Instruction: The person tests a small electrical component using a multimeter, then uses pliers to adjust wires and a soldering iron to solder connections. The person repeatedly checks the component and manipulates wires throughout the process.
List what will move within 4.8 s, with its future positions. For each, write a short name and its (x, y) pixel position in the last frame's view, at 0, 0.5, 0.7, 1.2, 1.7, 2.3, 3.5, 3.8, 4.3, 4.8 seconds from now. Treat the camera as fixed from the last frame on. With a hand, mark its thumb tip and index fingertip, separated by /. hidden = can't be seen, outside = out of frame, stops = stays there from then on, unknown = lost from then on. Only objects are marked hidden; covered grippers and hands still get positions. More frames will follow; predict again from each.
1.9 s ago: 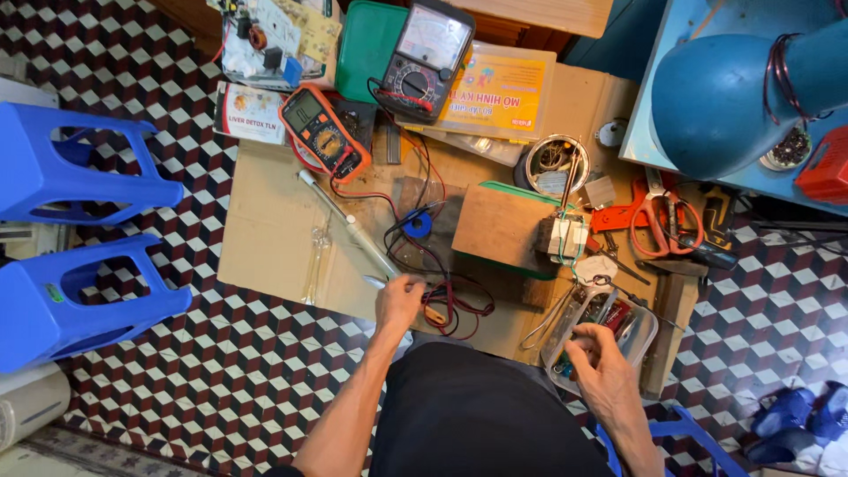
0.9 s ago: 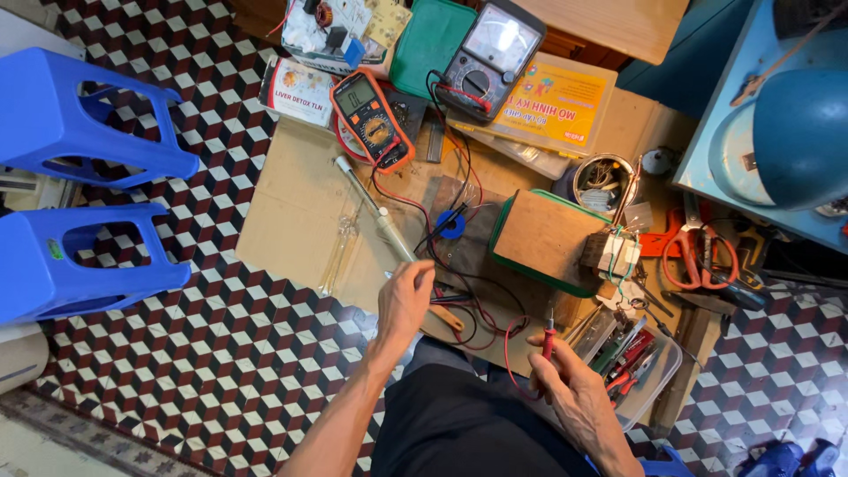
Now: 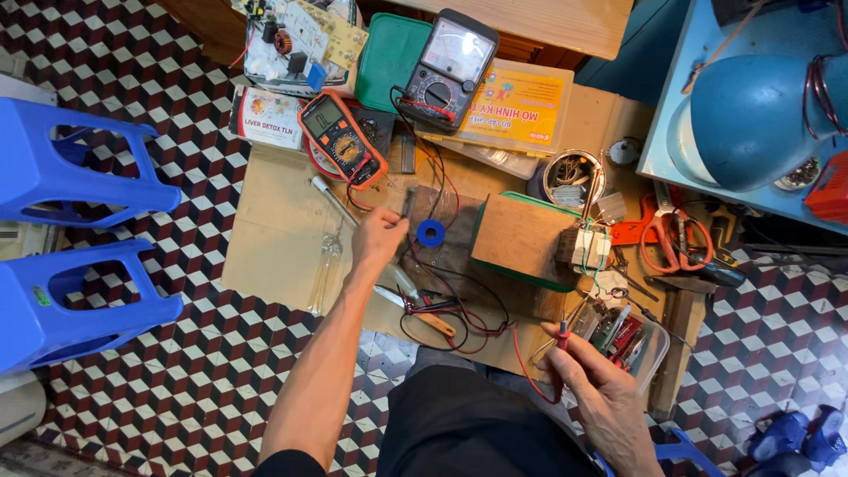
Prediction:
red multimeter probe: (560, 348) (635, 373) (659, 434) (698, 393) (692, 298) (675, 243) (663, 235) stops
black multimeter probe: (405, 211) (375, 203) (367, 194) (525, 218) (520, 223) (531, 210) stops
left hand: (404, 225)/(395, 224) (365, 223)/(378, 193) (402, 201)/(380, 185) (495, 201)/(520, 207) (546, 229)/(545, 222) (556, 217)/(562, 221) stops
right hand: (562, 358)/(550, 331) (638, 365)/(641, 323) (681, 412)/(654, 372) (663, 374)/(662, 341) (661, 282)/(660, 267) (634, 230)/(637, 218) (631, 223)/(629, 216) (628, 223)/(621, 214) stops

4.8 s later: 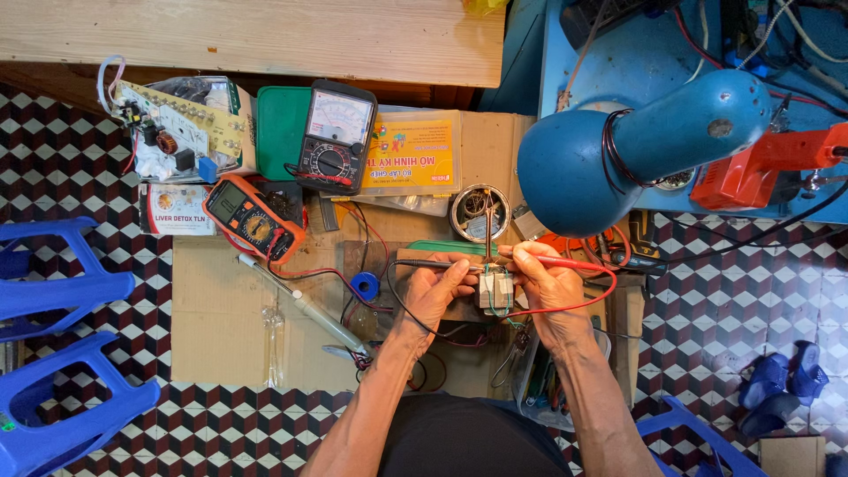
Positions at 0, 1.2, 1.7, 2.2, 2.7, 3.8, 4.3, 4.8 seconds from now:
red multimeter probe: (559, 262) (557, 260) (541, 252) (553, 249) (556, 250) (558, 251) stops
black multimeter probe: (435, 264) (432, 264) (418, 263) (433, 261) stops
right hand: (524, 255)/(517, 249) (519, 253)/(514, 247) (507, 249)/(504, 241) (521, 243)/(515, 237) stops

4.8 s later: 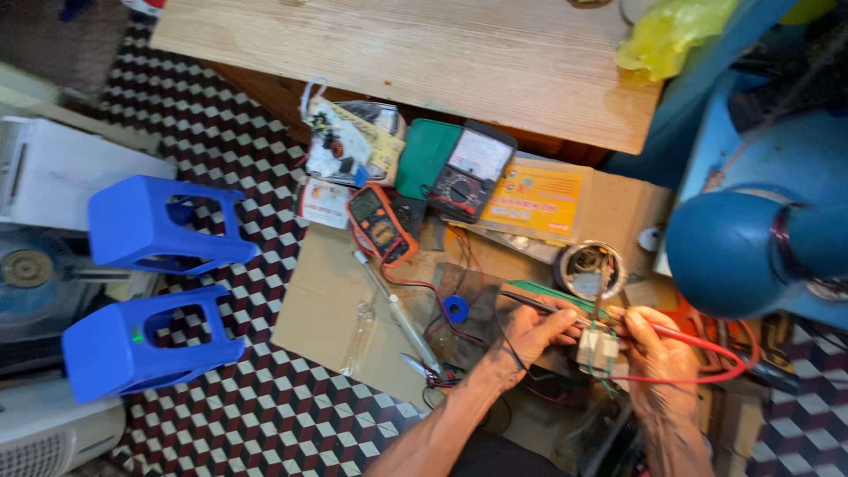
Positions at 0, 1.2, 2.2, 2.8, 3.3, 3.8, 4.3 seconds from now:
red multimeter probe: (680, 337) (527, 434) hidden hidden hidden hidden hidden
black multimeter probe: (538, 306) (462, 336) (437, 303) stops
left hand: (565, 309)/(573, 307) (494, 336)/(494, 333) (608, 320)/(607, 313) (603, 312)/(607, 306) (602, 309)/(598, 307) (605, 307)/(598, 311) (620, 316)/(613, 309)
right hand: (632, 313)/(627, 307) (535, 429)/(526, 404) (637, 316)/(624, 324) (632, 307)/(622, 320) (629, 311)/(618, 314) (630, 313)/(616, 311) (635, 310)/(622, 316)

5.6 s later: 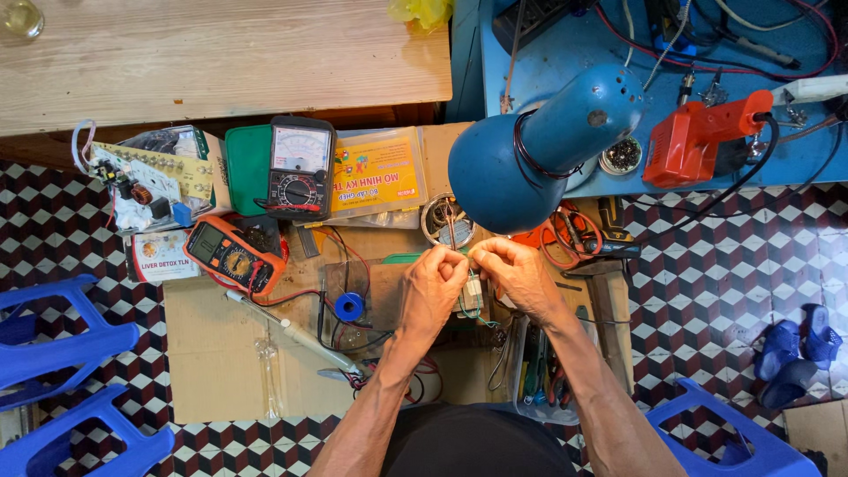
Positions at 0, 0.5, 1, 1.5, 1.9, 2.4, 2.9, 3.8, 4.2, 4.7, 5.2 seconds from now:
green-handled utility knife: hidden hidden (546, 360) (552, 385) (556, 400) (525, 340) (515, 316) (512, 304) stops
right hand: (480, 253)/(472, 257) (479, 255)/(474, 263) (583, 260)/(569, 273) (531, 350)/(551, 341) (558, 391)/(562, 366) (517, 297)/(500, 281) (489, 279)/(476, 258) (493, 268)/(468, 256) stops

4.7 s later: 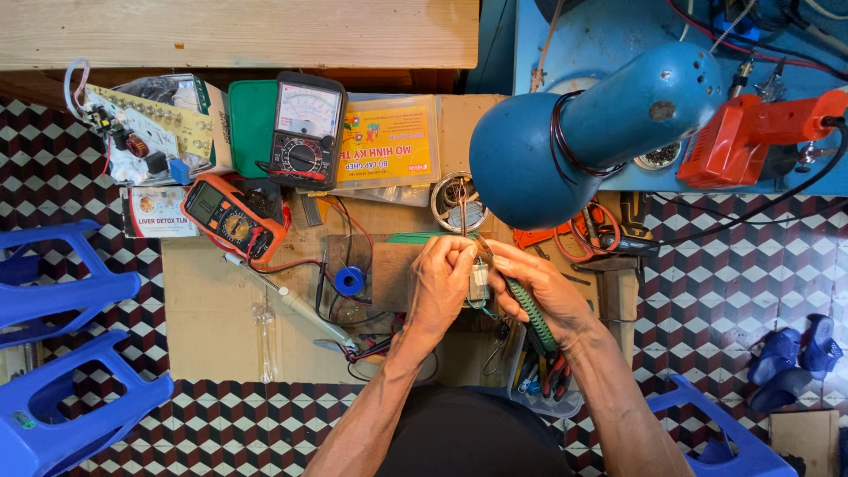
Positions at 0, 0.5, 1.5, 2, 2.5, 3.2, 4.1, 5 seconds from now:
red multimeter probe: hidden hidden hidden hidden hidden (388, 350) (388, 350) (438, 421)
green-handled utility knife: (521, 297) (518, 297) (519, 296) (521, 295) (549, 376) (533, 365) (540, 371) (540, 371)
left hand: (471, 248)/(468, 249) (472, 249)/(467, 248) (469, 249)/(466, 247) (469, 249)/(465, 247) (438, 253)/(443, 239) (328, 342)/(328, 340) (347, 360)/(348, 354) (323, 287)/(314, 279)
right hand: (502, 259)/(481, 240) (499, 261)/(477, 243) (501, 257)/(475, 242) (499, 257)/(474, 241) (537, 371)/(541, 353) (517, 395)/(526, 379) (424, 364)/(433, 354) (451, 419)/(459, 388)

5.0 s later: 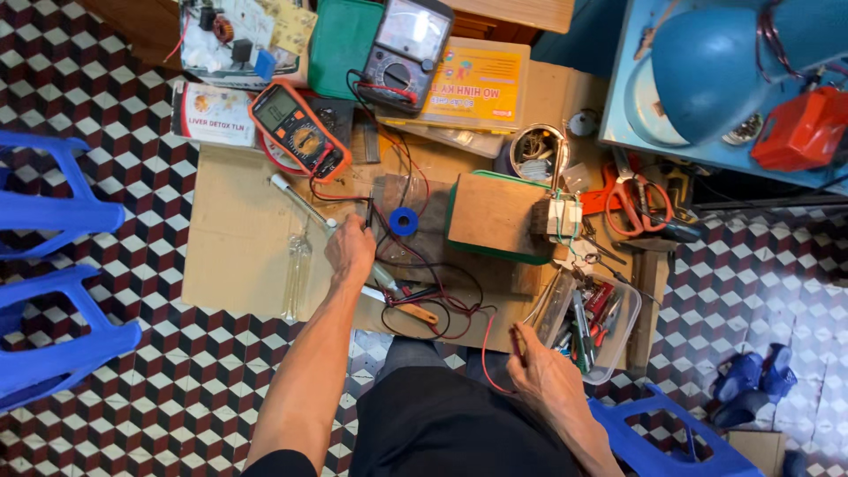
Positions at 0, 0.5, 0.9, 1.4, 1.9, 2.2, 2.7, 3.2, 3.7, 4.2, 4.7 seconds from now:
red multimeter probe: (519, 344) (645, 370) (760, 363) (798, 346) (743, 298) (752, 281) (712, 225) (683, 187) (667, 179) (648, 180) (649, 180)
black multimeter probe: (368, 219) (361, 202) (399, 192) (550, 158) (503, 208) (517, 206) (508, 184) (503, 178) stops
left hand: (371, 229)/(361, 220) (368, 213)/(352, 205) (394, 269)/(425, 239) (461, 237)/(462, 168) (497, 206)/(505, 193) (495, 197)/(514, 197) (533, 187)/(535, 181) (533, 179)/(533, 180) (532, 180)/(529, 178) stops
right hand: (513, 356)/(518, 330) (600, 379)/(616, 361) (675, 373)/(721, 361) (815, 357)/(765, 321) (688, 290)/(699, 280) (693, 280)/(687, 256) (654, 221)/(650, 212) (629, 192)/(628, 179) (615, 185)/(619, 174) (603, 181)/(600, 176) (606, 181)/(602, 178)

